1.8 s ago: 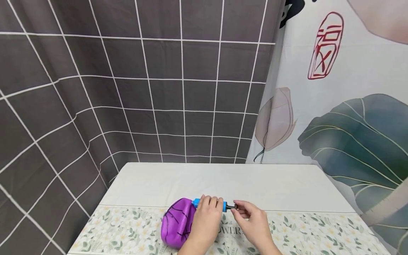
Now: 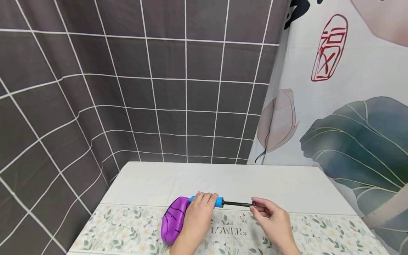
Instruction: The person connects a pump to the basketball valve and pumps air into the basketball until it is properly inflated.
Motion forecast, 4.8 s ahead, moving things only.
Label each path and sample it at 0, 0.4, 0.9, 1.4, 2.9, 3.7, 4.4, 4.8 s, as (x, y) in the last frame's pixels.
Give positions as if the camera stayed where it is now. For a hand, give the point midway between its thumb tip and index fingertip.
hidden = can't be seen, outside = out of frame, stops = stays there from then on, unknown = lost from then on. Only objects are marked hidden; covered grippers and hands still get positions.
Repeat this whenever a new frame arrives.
right hand: (254, 205) (259, 204) (236, 207) (259, 203) (253, 204) (248, 208) (240, 208) (242, 207)

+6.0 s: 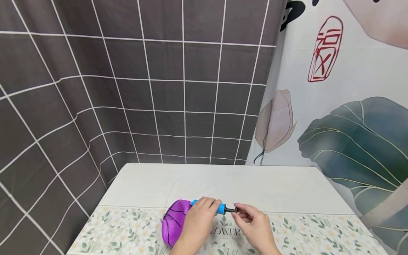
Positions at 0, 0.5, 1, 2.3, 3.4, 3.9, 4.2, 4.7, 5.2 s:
purple mini basketball: (176, 224) (172, 221) (178, 224) (177, 223) (178, 224) (171, 220) (176, 186) (180, 187) (185, 193)
blue hand pump with black plunger: (214, 208) (210, 202) (212, 208) (214, 209) (214, 209) (208, 202) (206, 194) (210, 201) (214, 205)
left hand: (218, 208) (212, 202) (220, 210) (220, 210) (221, 210) (210, 202) (205, 196) (213, 203) (218, 205)
right hand: (237, 210) (255, 206) (234, 212) (235, 212) (235, 212) (251, 206) (248, 209) (245, 209) (235, 209)

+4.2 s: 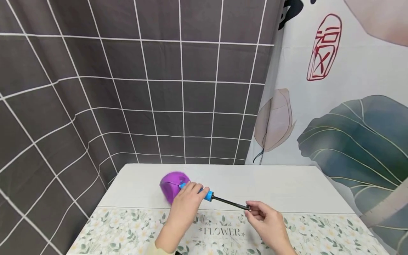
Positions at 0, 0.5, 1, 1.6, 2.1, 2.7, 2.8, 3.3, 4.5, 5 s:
purple mini basketball: (175, 186) (179, 188) (184, 193) (180, 191) (182, 192) (178, 190) (178, 190) (183, 192) (182, 193) (177, 190)
blue hand pump with black plunger: (205, 194) (209, 201) (213, 205) (211, 199) (211, 201) (209, 196) (209, 195) (211, 200) (212, 201) (208, 198)
left hand: (204, 196) (212, 203) (217, 206) (212, 200) (217, 202) (211, 196) (211, 196) (218, 201) (218, 201) (211, 198)
right hand: (247, 209) (245, 209) (234, 209) (252, 202) (231, 204) (252, 199) (251, 199) (232, 202) (232, 202) (248, 201)

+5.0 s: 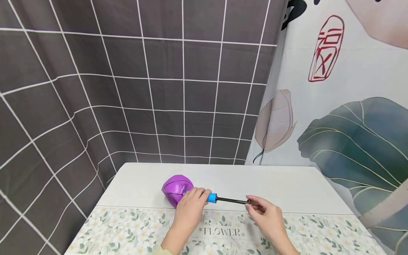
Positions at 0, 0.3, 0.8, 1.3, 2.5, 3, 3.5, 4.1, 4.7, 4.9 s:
left hand: (212, 198) (211, 197) (218, 202) (212, 198) (217, 202) (210, 199) (213, 201) (211, 199) (211, 198) (215, 201)
right hand: (248, 202) (250, 201) (232, 204) (246, 203) (233, 206) (249, 204) (235, 205) (242, 205) (241, 204) (233, 205)

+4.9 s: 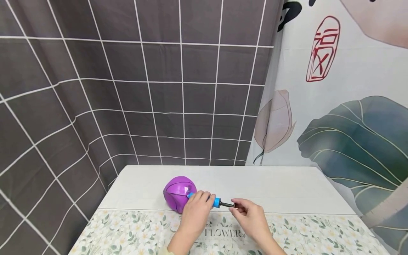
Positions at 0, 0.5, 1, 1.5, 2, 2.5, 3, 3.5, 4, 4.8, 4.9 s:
left hand: (215, 202) (213, 201) (207, 199) (215, 203) (207, 199) (206, 200) (213, 204) (206, 199) (209, 202) (205, 199) (205, 198)
right hand: (233, 206) (238, 206) (248, 206) (230, 207) (243, 209) (241, 208) (228, 208) (246, 206) (235, 207) (241, 206) (243, 205)

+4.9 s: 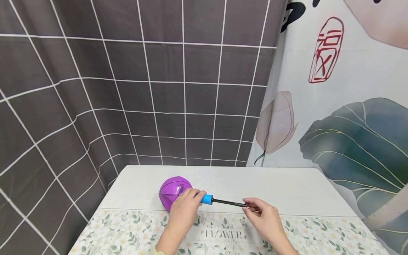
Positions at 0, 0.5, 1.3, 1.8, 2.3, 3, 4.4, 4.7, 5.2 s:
blue hand pump with black plunger: (204, 198) (206, 200) (206, 201) (205, 199) (210, 204) (205, 199) (206, 202) (205, 201) (211, 208)
left hand: (206, 199) (207, 201) (210, 202) (208, 200) (215, 206) (208, 200) (211, 203) (208, 202) (217, 210)
right hand: (245, 206) (241, 206) (239, 207) (249, 206) (232, 209) (248, 208) (242, 212) (247, 211) (233, 214)

